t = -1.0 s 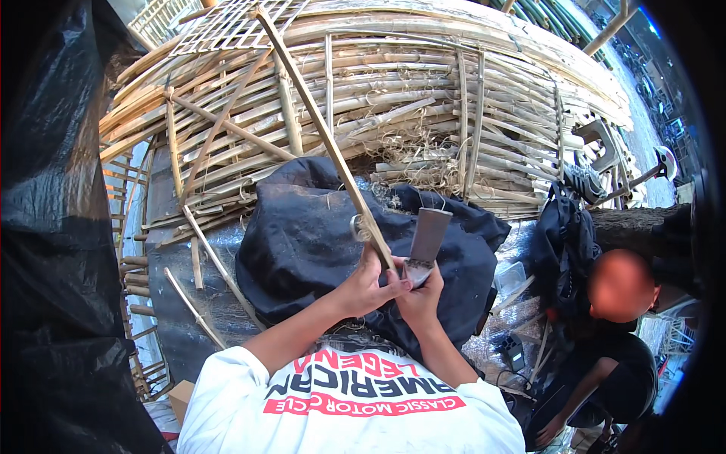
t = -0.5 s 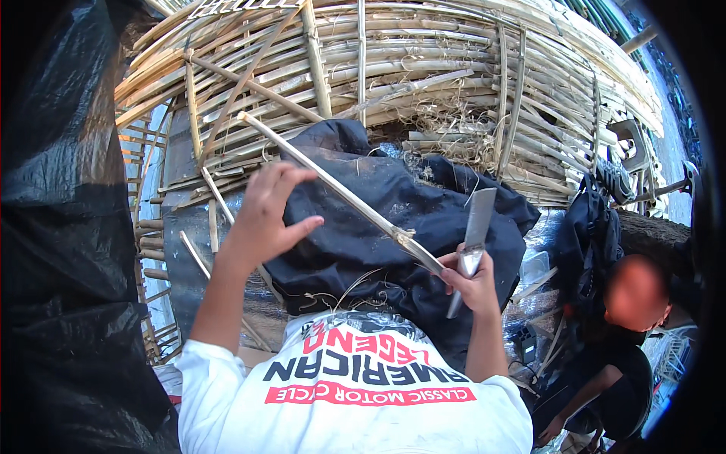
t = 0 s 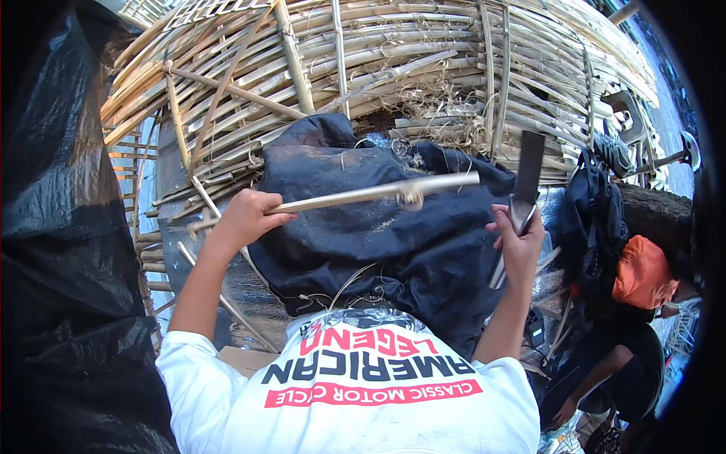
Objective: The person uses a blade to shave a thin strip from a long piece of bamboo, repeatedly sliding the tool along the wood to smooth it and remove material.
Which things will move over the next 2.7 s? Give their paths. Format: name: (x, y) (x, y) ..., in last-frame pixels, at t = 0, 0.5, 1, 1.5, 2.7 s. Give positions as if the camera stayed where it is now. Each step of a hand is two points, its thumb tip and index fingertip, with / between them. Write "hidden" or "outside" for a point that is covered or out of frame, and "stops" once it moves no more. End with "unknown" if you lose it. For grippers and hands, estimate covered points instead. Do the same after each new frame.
long bamboo strip: (340, 199) (320, 189) (318, 188) (321, 189) (327, 191)
metal machete blade: (523, 202) (400, 249) (324, 205) (331, 205) (374, 153)
left hand: (294, 218)/(269, 216) (299, 232)/(298, 249) (303, 225)/(302, 245) (308, 223)/(306, 242) (313, 220)/(309, 237)
right hand: (494, 214)/(503, 203) (412, 265)/(419, 255) (345, 223)/(364, 207) (346, 222)/(372, 206) (381, 184)/(392, 181)

